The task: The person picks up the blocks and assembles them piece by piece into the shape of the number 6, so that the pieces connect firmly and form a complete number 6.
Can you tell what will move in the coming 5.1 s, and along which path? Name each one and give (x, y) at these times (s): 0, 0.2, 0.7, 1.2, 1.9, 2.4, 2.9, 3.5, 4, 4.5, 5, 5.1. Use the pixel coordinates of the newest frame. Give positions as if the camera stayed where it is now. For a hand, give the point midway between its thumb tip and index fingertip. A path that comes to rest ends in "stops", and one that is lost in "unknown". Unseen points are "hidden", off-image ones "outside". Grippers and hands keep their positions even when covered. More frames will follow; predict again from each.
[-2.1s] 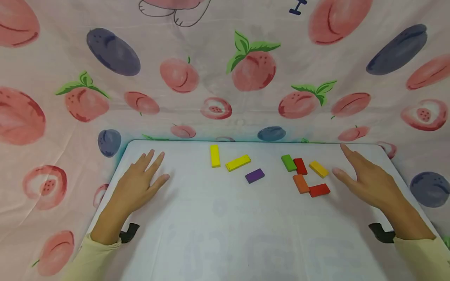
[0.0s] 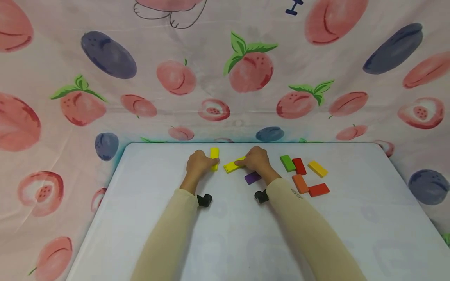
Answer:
long bright yellow block: (214, 158) (214, 161) (209, 160) (206, 163) (204, 162) (209, 174) (212, 182) (205, 182) (208, 185) stops
long bright yellow block: (236, 165) (235, 165) (235, 165) (233, 167) (232, 167) (237, 158) (231, 160) (224, 159) stops
left hand: (213, 161) (213, 163) (210, 162) (207, 164) (206, 164) (213, 169) (215, 171) (208, 172) (210, 177) stops
right hand: (243, 161) (243, 161) (245, 160) (239, 164) (237, 162) (239, 151) (233, 155) (227, 154) stops

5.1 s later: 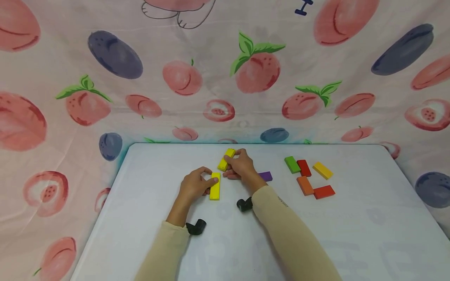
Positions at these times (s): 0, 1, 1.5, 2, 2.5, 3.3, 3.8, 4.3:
right hand: (231, 154) (229, 156) (229, 156) (229, 156) (229, 156) (228, 156) (231, 152) (247, 163)

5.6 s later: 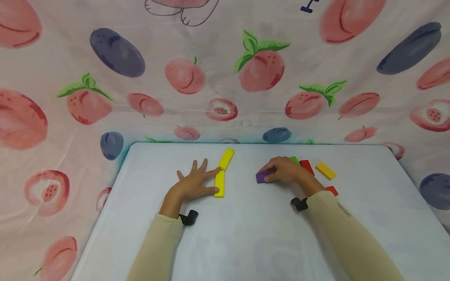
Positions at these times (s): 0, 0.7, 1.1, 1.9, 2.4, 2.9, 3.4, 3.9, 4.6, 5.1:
purple block: (265, 176) (267, 176) (265, 177) (252, 182) (241, 188) (236, 192) stops
right hand: (263, 176) (265, 177) (262, 177) (251, 181) (242, 184) (238, 188) (238, 190) stops

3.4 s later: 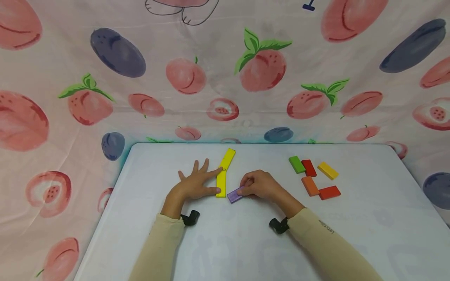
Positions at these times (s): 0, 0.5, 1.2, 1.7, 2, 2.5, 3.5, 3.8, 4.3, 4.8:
right hand: (240, 190) (240, 191) (242, 192) (241, 191) (242, 192) (242, 192) (242, 192) (242, 192) (243, 187) (263, 166)

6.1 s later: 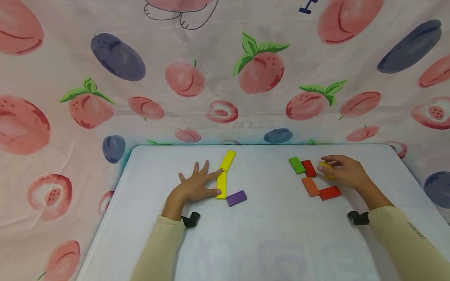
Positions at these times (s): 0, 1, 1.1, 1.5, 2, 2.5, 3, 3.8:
golden yellow block: (326, 170) (327, 167) (329, 167) (333, 170) (322, 173) (307, 181) (294, 191) (273, 199)
right hand: (319, 163) (323, 166) (324, 166) (326, 165) (314, 168) (299, 179) (288, 185) (268, 195)

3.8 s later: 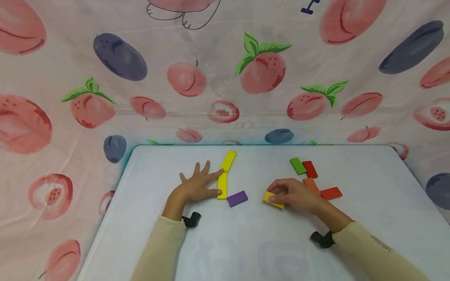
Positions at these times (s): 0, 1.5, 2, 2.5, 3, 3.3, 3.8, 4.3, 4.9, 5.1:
golden yellow block: (274, 200) (260, 197) stops
right hand: (269, 195) (255, 194) (254, 193) (254, 193) (257, 194) stops

